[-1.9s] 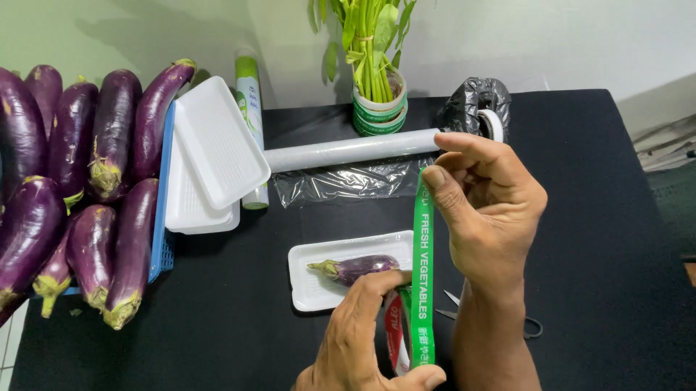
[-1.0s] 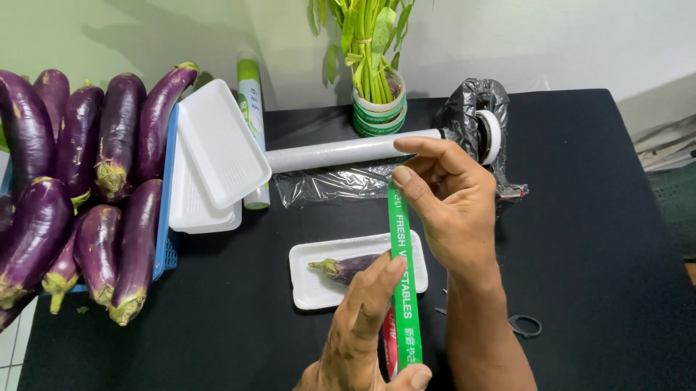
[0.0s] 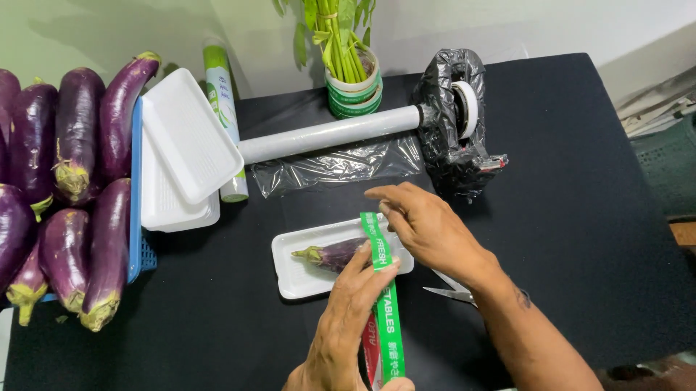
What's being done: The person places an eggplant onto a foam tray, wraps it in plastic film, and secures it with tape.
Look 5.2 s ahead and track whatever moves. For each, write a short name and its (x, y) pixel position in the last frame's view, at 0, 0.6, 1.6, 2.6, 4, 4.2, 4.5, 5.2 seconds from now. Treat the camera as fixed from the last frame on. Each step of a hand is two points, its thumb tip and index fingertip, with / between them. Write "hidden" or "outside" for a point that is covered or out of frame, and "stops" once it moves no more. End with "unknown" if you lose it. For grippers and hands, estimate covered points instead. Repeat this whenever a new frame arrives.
green printed tape roll: (380, 350) (371, 306) (381, 321) (389, 345) (444, 297) stops
strip of green printed tape: (382, 266) (361, 252) (374, 259) (391, 271) (351, 257) (342, 262) (344, 252) (366, 288)
black-handled scissors: (470, 298) (470, 298) (491, 314) (462, 312) (512, 301) stops
left hand: (412, 379)/(392, 267) (395, 322)/(361, 228) (406, 343)/(381, 244) (414, 365)/(400, 257) (340, 383)/(314, 249) (325, 385)/(308, 253) (365, 359)/(312, 253) (396, 323)/(402, 278)
right hand: (383, 209)/(364, 198) (493, 319)/(495, 286) (513, 362)/(492, 301) (496, 329)/(459, 299) (407, 306)/(406, 267) (369, 293)/(358, 256) (376, 278)/(380, 284) (428, 277)/(440, 296)

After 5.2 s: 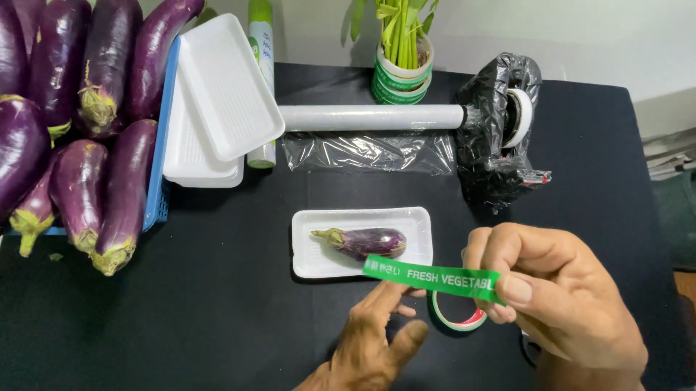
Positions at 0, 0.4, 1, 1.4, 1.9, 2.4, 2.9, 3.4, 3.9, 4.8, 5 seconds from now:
strip of green printed tape: (433, 278) (442, 296) (374, 252) (370, 245) (370, 245) (368, 247) (367, 248) (369, 245) (368, 246) (588, 258) (689, 175)
wrapped foam tray with eggplant: (361, 242) (361, 242) (361, 242) (361, 242) (361, 242) (361, 242) (361, 242) (361, 242) (361, 242) (575, 248) (680, 172)
left hand: (422, 319)/(427, 275) (390, 273)/(404, 272) (331, 249)/(334, 241) (329, 243)/(330, 245) (332, 239)/(328, 249) (381, 310)/(366, 248) (365, 311)/(333, 243) (374, 301)/(352, 243) (330, 273)/(298, 229) (351, 259)/(345, 222) (341, 248)/(340, 223)
right hand: (502, 278)/(500, 299) (493, 296)/(493, 318) (413, 249)/(430, 265) (406, 241)/(428, 255) (402, 241)/(422, 255) (385, 295)/(390, 252) (377, 301)/(405, 252) (378, 282)/(390, 239) (437, 251)/(440, 235) (679, 270)/(655, 256) outside

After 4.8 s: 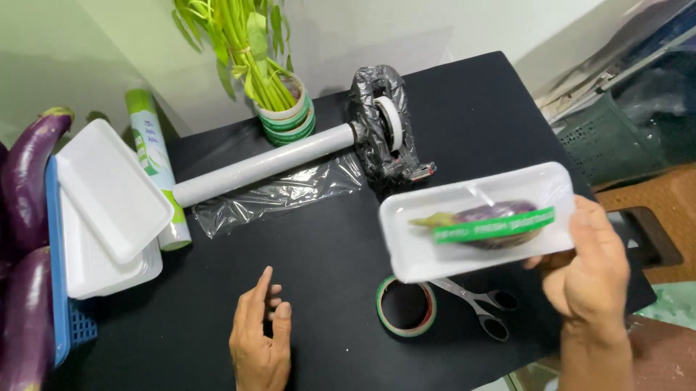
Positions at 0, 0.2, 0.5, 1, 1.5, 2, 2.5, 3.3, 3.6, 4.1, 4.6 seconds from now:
green printed tape roll: (406, 306) (406, 306) (406, 306) (406, 306) (404, 307) (439, 293) (469, 281) stops
strip of green printed tape: (495, 227) (559, 119) (473, 79) (459, 84) stops
black-handled scissors: (470, 298) (470, 298) (470, 298) (470, 298) (471, 293) (442, 271) (472, 267) stops
wrapped foam tray with eggplant: (480, 223) (550, 120) (465, 85) (453, 91) stops
empty white foam tray: (114, 191) (114, 191) (114, 191) (114, 191) (114, 191) (114, 191) (99, 193) (160, 376) (127, 386) stops
left hand: (282, 306)/(270, 271) (278, 295)/(273, 269) (280, 294)/(276, 273) (282, 296)/(278, 276) (403, 349)/(387, 278) (384, 316)/(363, 269) (164, 224)/(136, 207) outside (222, 378)/(210, 366) (228, 250)/(204, 245) (212, 237)/(210, 242)
right hand: (575, 210)/(557, 202) (631, 128)/(619, 118) (527, 82)/(517, 80) (503, 109)/(503, 105) (472, 299)/(478, 293) (445, 280)/(449, 269) (312, 305)/(311, 289) (328, 294)/(328, 283) (407, 304)/(415, 273) (372, 221)/(375, 210) (371, 187)/(372, 188)

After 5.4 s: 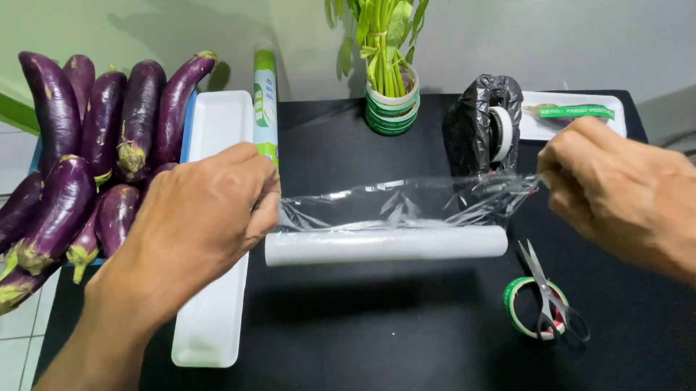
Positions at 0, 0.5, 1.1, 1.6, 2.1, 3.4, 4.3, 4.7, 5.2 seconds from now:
roll of clear plastic film: (386, 245) (367, 171) (369, 243) (372, 280) (379, 314) (384, 322) (377, 250) (375, 223) (374, 217)
left hand: (243, 198)/(243, 208) (247, 169)/(235, 185) (263, 324)/(268, 342) (277, 378)/(277, 390) outside outside outside outside outside/(442, 378)
right hand: (559, 178)/(557, 171) (525, 145)/(536, 150) (509, 333)/(496, 317) (489, 383)/(481, 365) outside (343, 342)/(349, 288) (363, 196)/(367, 179) (350, 176)/(376, 137) (367, 223)/(380, 186)

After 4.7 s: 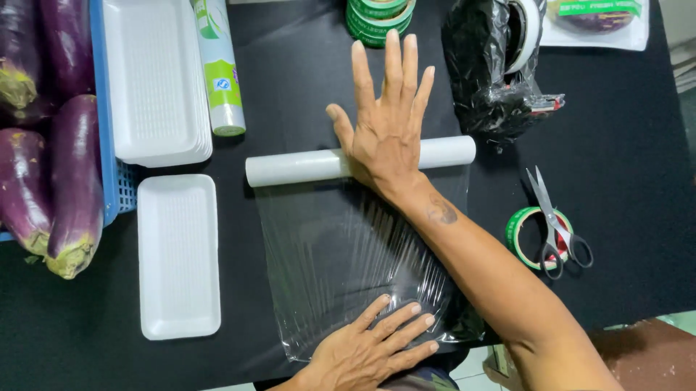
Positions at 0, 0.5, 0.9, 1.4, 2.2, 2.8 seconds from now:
roll of clear plastic film: (361, 161) (360, 153) (359, 116) (353, 77) (348, 58) (344, 52)
left hand: (403, 382)/(436, 345) (417, 370)/(440, 317) (408, 342)/(439, 306) (426, 338)/(439, 296) (414, 304)/(433, 277) (417, 299)/(435, 278)
right hand: (327, 103)/(358, 47) (353, 161)/(367, 113) (343, 61)/(375, 5) outside outside (308, 115)/(318, 85)

